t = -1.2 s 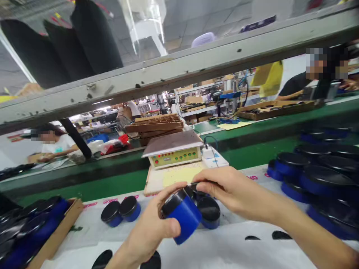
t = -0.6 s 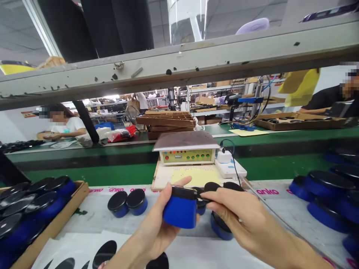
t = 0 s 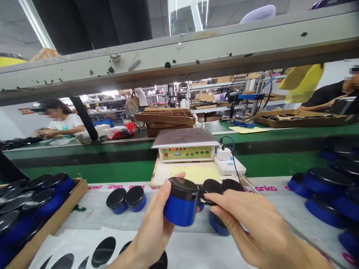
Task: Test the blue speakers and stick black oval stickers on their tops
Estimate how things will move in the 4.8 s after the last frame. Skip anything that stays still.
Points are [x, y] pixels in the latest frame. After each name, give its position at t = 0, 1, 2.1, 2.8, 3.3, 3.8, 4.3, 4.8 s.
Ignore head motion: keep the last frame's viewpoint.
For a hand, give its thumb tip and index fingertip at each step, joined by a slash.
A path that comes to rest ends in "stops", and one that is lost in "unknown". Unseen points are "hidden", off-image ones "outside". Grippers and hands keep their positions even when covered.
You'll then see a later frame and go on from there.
blue speaker with black top: [181, 202] [186, 199] [190, 209] [201, 228] stops
blue speaker with black top: [200, 200] hidden hidden [195, 195] [189, 194] [192, 198] [193, 200] [146, 221]
black test cable with plug: [205, 200] [216, 209] [245, 177] [207, 189] [203, 194] [206, 193] [207, 197] [221, 189]
left hand: [169, 178]/[182, 174] [183, 214]/[207, 217] [196, 226]/[194, 187] [192, 205]/[196, 184] [191, 202]/[190, 180] [193, 207]/[192, 181] [194, 211]/[192, 181] [129, 227]/[149, 209]
right hand: [218, 206]/[206, 200] [209, 206]/[202, 209] [245, 174]/[247, 186] [203, 197]/[202, 189] [199, 201]/[191, 182] [196, 198]/[190, 177] [194, 205]/[199, 201] [209, 188]/[204, 176]

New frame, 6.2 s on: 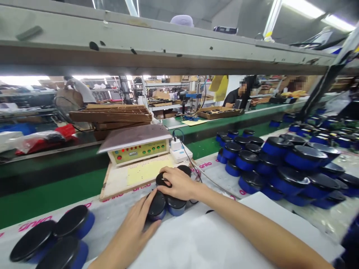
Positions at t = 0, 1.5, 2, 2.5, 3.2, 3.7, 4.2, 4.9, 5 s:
blue speaker with black top: [157, 206] [173, 212] hidden hidden hidden hidden hidden [154, 204] [151, 200]
blue speaker with black top: hidden [177, 183] [141, 204] [139, 214] [134, 198] [132, 199] [133, 198] [128, 198] [129, 200]
black test cable with plug: [167, 182] hidden [163, 196] [164, 207] [165, 191] [163, 198] [161, 199] [157, 198] [159, 193]
left hand: [155, 219]/[156, 191] [176, 181]/[172, 159] [131, 183]/[153, 178] [136, 200]/[148, 180] [141, 211]/[156, 205] [130, 212]/[149, 208] [131, 217]/[145, 194] [138, 219]/[137, 176] [146, 227]/[141, 175]

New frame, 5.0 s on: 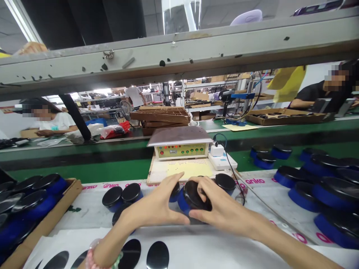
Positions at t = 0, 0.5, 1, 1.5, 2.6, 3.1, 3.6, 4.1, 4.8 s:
blue speaker with black top: [191, 198] [193, 208] stops
blue speaker with black top: [203, 182] [203, 182] [198, 186] [184, 195] [146, 204] [144, 207] stops
blue speaker with black top: [217, 212] [217, 212] [217, 212] [217, 212] [220, 211] [226, 207] stops
blue speaker with black top: [174, 191] [173, 187] [182, 190] hidden [182, 190] [194, 185] [201, 189] stops
blue speaker with black top: hidden hidden hidden hidden [253, 163] [253, 163] [243, 156] [299, 188] [201, 218]
black test cable with plug: [201, 194] [202, 199] [200, 180] [202, 178] [218, 208] [233, 182] [245, 158] [324, 175] [228, 220]
left hand: [188, 220]/[184, 173] [177, 200]/[180, 175] [181, 201]/[185, 177] [200, 205]/[191, 168] [159, 215]/[163, 188] [197, 187]/[194, 176] [194, 183]/[193, 178] [201, 178]/[206, 177] [190, 200]/[203, 190]
right hand: [193, 213]/[198, 200] [198, 206]/[202, 203] [199, 190]/[201, 185] [190, 181]/[187, 175] [225, 218]/[221, 213] [222, 185]/[232, 188] [240, 158]/[243, 155] [287, 190]/[313, 185] [236, 230]/[238, 245]

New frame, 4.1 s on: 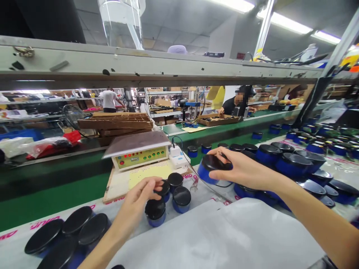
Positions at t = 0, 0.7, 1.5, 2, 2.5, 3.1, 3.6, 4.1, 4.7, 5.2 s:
blue speaker with black top: [214, 169] [135, 214] [133, 201] [132, 202] [112, 181] [144, 193] stops
blue speaker with black top: hidden [173, 152] [173, 152] [173, 152] [173, 152] [197, 147] hidden hidden hidden hidden
blue speaker with black top: hidden [186, 149] [186, 149] [186, 149] [186, 149] [186, 149] [186, 149] [212, 149] [202, 154] [202, 154]
black test cable with plug: [223, 157] [165, 208] [164, 197] [162, 199] [171, 173] [202, 145] [208, 145] [215, 145] [254, 162] [210, 166]
left hand: [153, 179]/[160, 178] [128, 202]/[151, 189] [148, 216]/[143, 203] [140, 218]/[139, 209] [129, 188]/[121, 168] [152, 200]/[153, 185] [152, 210]/[158, 194] [153, 210]/[157, 194] [154, 209]/[157, 194] [146, 212]/[148, 189]
right hand: [209, 172]/[220, 165] [167, 213]/[173, 225] [159, 199]/[160, 209] [155, 201]/[157, 209] [169, 179]/[173, 186] [193, 150]/[197, 148] unknown

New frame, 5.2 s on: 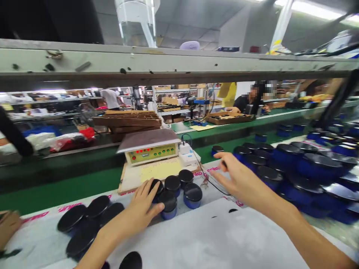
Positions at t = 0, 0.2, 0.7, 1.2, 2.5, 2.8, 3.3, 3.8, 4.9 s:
blue speaker with black top: [168, 205] [165, 205] [161, 209] [159, 204] hidden [22, 256] stops
blue speaker with black top: [186, 179] [186, 179] [186, 179] [186, 179] [186, 179] [186, 179] [186, 179] [186, 179] [178, 176]
blue speaker with black top: [172, 185] [172, 185] [172, 185] [172, 185] [171, 193] [162, 203] [159, 220] [28, 233] hidden
blue speaker with black top: [155, 188] [153, 190] [153, 186] [152, 190] [145, 193] [145, 193] [145, 193] [145, 193] [170, 193]
black test cable with plug: [223, 164] [166, 195] [165, 180] [164, 197] [170, 189] [165, 192] [160, 201] [191, 151] [181, 171]
left hand: [158, 205]/[159, 184] [150, 203]/[156, 180] [156, 197]/[155, 170] [149, 206]/[151, 177] unknown
right hand: [214, 169]/[217, 166] [166, 211]/[167, 201] [157, 191]/[153, 179] [163, 213]/[166, 202] [173, 197]/[172, 194] [162, 206]/[163, 201] [146, 212]/[148, 212] [176, 157]/[180, 154] [177, 172]/[181, 170]

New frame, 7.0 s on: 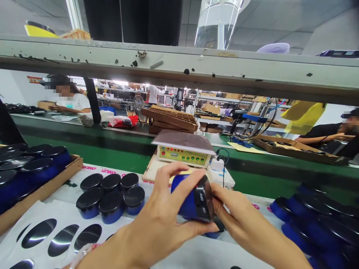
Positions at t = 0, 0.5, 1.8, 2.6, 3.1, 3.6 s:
blue speaker with black top: [189, 205] [189, 205] [189, 205] [189, 205] [188, 190] [192, 198]
blue speaker with black top: [192, 197] [192, 196] [181, 179] [195, 212] [197, 223] [197, 223]
black test cable with plug: [216, 197] [218, 199] [228, 179] [235, 194] [209, 191] [207, 190]
left hand: [211, 223]/[202, 174] [189, 208]/[201, 205] [187, 188]/[181, 169] [196, 240]/[198, 200] [194, 197]/[188, 179] [199, 210]/[194, 187]
right hand: [210, 199]/[207, 208] [207, 199]/[199, 201] [229, 181]/[231, 191] [229, 199]/[237, 205] [202, 199]/[209, 196] [203, 201]/[204, 196]

